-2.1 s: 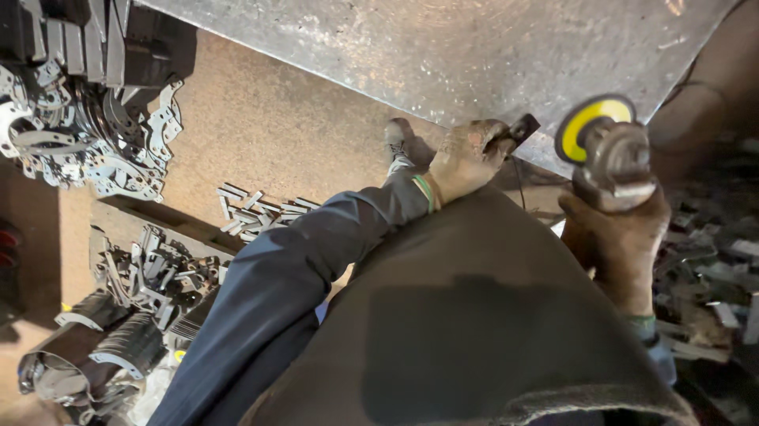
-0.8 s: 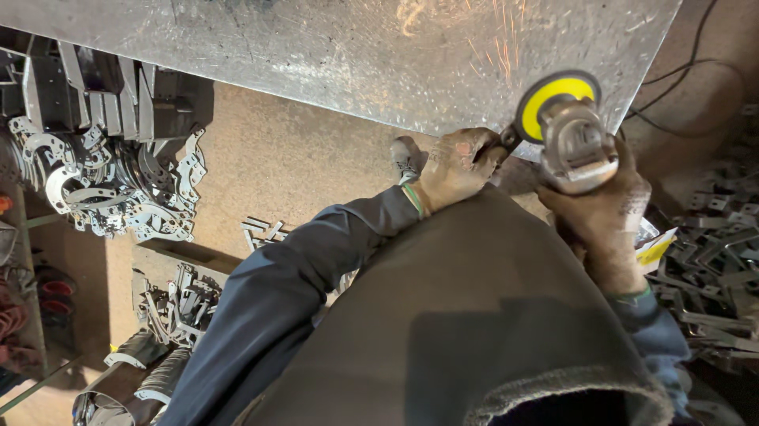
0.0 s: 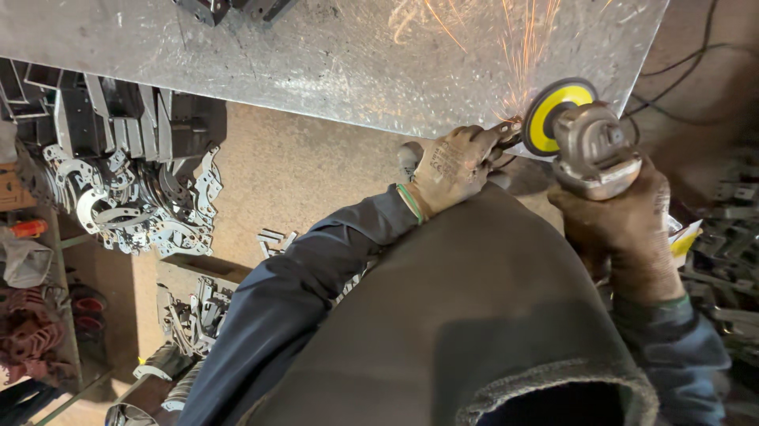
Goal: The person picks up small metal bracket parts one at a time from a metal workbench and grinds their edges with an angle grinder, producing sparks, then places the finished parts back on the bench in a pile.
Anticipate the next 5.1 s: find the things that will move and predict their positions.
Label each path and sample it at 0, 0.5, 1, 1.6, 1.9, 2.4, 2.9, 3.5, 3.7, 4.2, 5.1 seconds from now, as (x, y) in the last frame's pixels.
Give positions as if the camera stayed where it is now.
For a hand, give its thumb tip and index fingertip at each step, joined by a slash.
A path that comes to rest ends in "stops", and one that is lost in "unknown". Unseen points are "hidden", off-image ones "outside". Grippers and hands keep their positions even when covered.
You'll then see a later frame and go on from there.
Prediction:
angle grinder with yellow disc: (593, 154) (606, 175) (598, 176) (604, 174) (603, 174) (605, 182) (607, 180) (624, 177) (617, 171) (599, 163) (619, 180)
metal angle bracket with holes: (504, 135) (509, 130) (509, 131) (498, 145) (504, 154) (502, 160) (489, 131) (467, 112) (485, 125) (501, 149) (468, 118)
left hand: (487, 164)/(502, 129) (484, 160)/(497, 128) (480, 161)/(496, 129) (489, 150)/(495, 144) (487, 157)/(501, 145) (495, 159)/(504, 154) (473, 140)/(493, 125) (461, 106)/(464, 82) (471, 137)/(487, 111) (491, 167)/(511, 135) (452, 130)/(449, 111)
right hand: (555, 195)/(576, 161) (570, 211)/(586, 169) (566, 217)/(576, 180) (568, 216)/(590, 159) (576, 218)/(582, 176) (579, 224)/(581, 179) (577, 219)/(586, 172) (591, 208)/(602, 179) (574, 210)/(593, 170) (566, 204)/(587, 160) (584, 210)/(600, 162)

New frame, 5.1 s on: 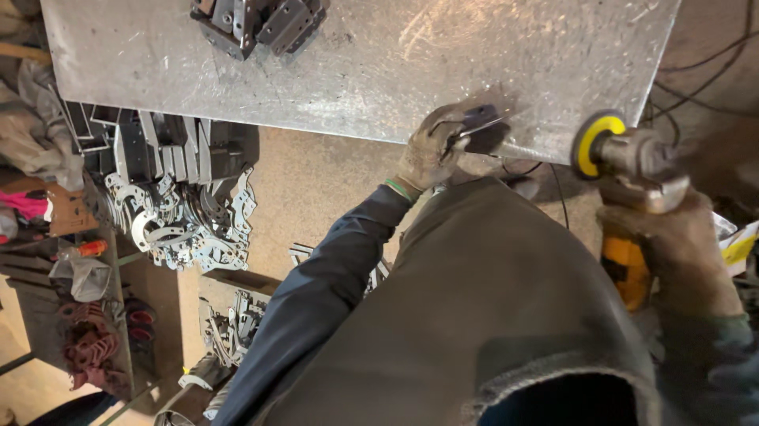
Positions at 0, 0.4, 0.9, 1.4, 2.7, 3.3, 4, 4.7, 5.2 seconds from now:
angle grinder with yellow disc: (638, 180) (644, 182) (604, 174) (626, 177) (630, 183) (637, 183) (607, 176) (624, 184) (618, 173)
metal angle bracket with holes: (480, 128) (493, 122) (520, 134) (530, 144) (521, 157) (497, 126) (506, 157) (511, 172) (467, 148)
left hand: (466, 140)/(461, 122) (474, 141)/(488, 113) (509, 165)/(519, 136) (503, 166)/(516, 139) (490, 155)/(506, 146) (486, 128)/(492, 114) (477, 171)/(496, 151) (473, 189)/(488, 168) (446, 156)/(447, 145)
right hand: (603, 212)/(617, 163) (602, 218)/(618, 186) (574, 216)/(628, 158) (594, 216)/(599, 182) (610, 224)/(605, 182) (611, 222)/(622, 177) (578, 234)/(584, 191) (600, 224)/(599, 190) (600, 216)/(603, 182)

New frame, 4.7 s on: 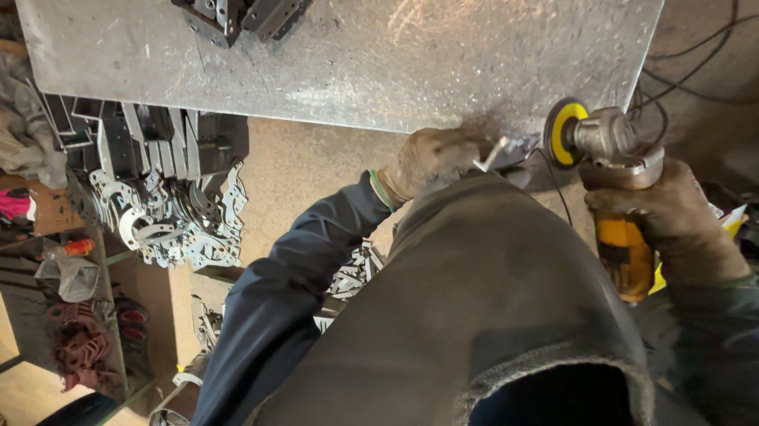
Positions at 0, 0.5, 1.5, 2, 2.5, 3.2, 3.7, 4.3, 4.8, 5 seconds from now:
angle grinder with yellow disc: (614, 161) (609, 150) (530, 99) (530, 95) (470, 103) (505, 88) (550, 111) (556, 124) (566, 135) (564, 121)
metal angle bracket with holes: (503, 153) (458, 133) (467, 124) (467, 125) (455, 128) (457, 125) (465, 126) (489, 123) (510, 143) (484, 130)
left hand: (466, 171)/(480, 149) (438, 142)/(439, 131) (445, 135)/(436, 127) (441, 137)/(437, 128) (447, 142)/(436, 123) (443, 123)/(442, 123) (462, 121)/(469, 117) (471, 164)/(483, 126) (479, 170)/(504, 146) (485, 141)/(490, 118)
right hand: (592, 201)/(590, 168) (592, 193)/(594, 159) (519, 140)/(550, 82) (521, 141)/(551, 80) (472, 146)/(482, 84) (497, 136)/(509, 101) (532, 161)/(571, 98) (551, 171)/(552, 140) (562, 174)/(552, 143) (556, 157)/(548, 133)

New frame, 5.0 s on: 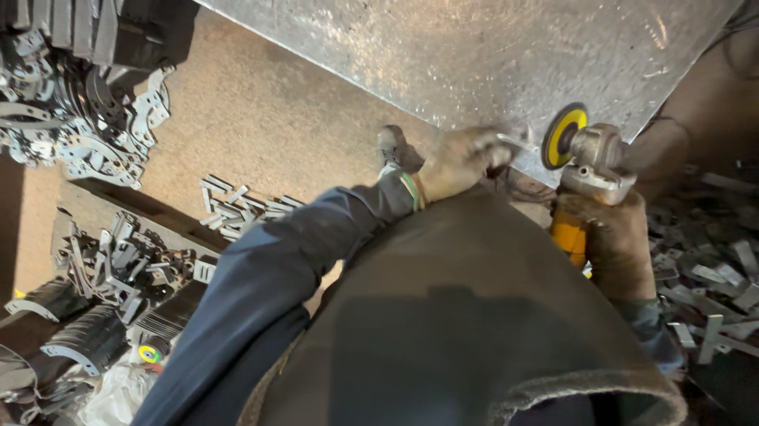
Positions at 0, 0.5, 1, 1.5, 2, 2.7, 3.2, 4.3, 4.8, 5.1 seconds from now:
angle grinder with yellow disc: (591, 170) (580, 159) (588, 170) (585, 173) (583, 190) (594, 200) (605, 192) (595, 188) (599, 189) (604, 190)
metal angle bracket with holes: (506, 148) (505, 154) (501, 151) (503, 155) (523, 146) (542, 190) (526, 164) (503, 147) (504, 145) (501, 142)
left hand: (504, 158)/(515, 140) (495, 138)/(497, 146) (491, 130)/(499, 139) (492, 135)/(498, 144) (514, 156)/(525, 143) (503, 206)/(532, 201) (519, 168)/(535, 151) (493, 126)/(500, 129) (493, 120)/(505, 118) (484, 120)/(502, 118)
right hand: (574, 199)/(570, 175) (536, 186)/(587, 155) (541, 194)/(599, 165) (545, 196)/(587, 162) (548, 218)/(576, 190) (567, 230)/(570, 206) (567, 216)/(586, 190) (553, 217)/(591, 180) (558, 218)/(585, 185) (561, 212)/(591, 184)

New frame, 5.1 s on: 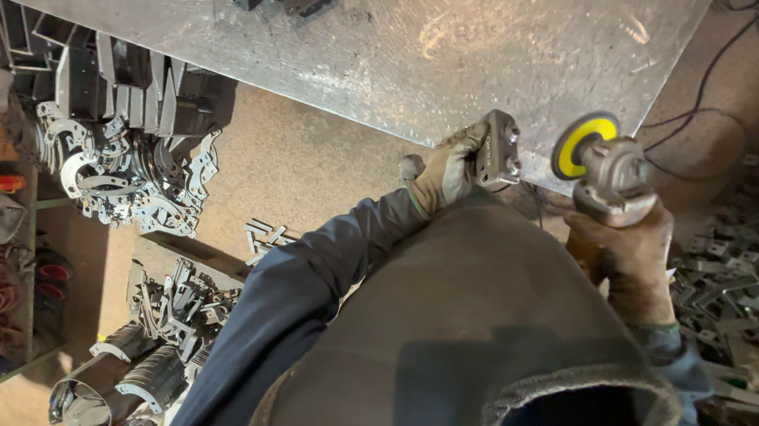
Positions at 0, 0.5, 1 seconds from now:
angle grinder with yellow disc: (611, 182) (636, 190) (670, 156)
metal angle bracket with holes: (498, 149) (474, 117) outside
left hand: (480, 131)/(497, 127) (467, 94)/(470, 94) (542, 161)/(554, 146)
right hand: (568, 211)/(598, 178) (603, 219)/(625, 199) (643, 171)/(651, 146)

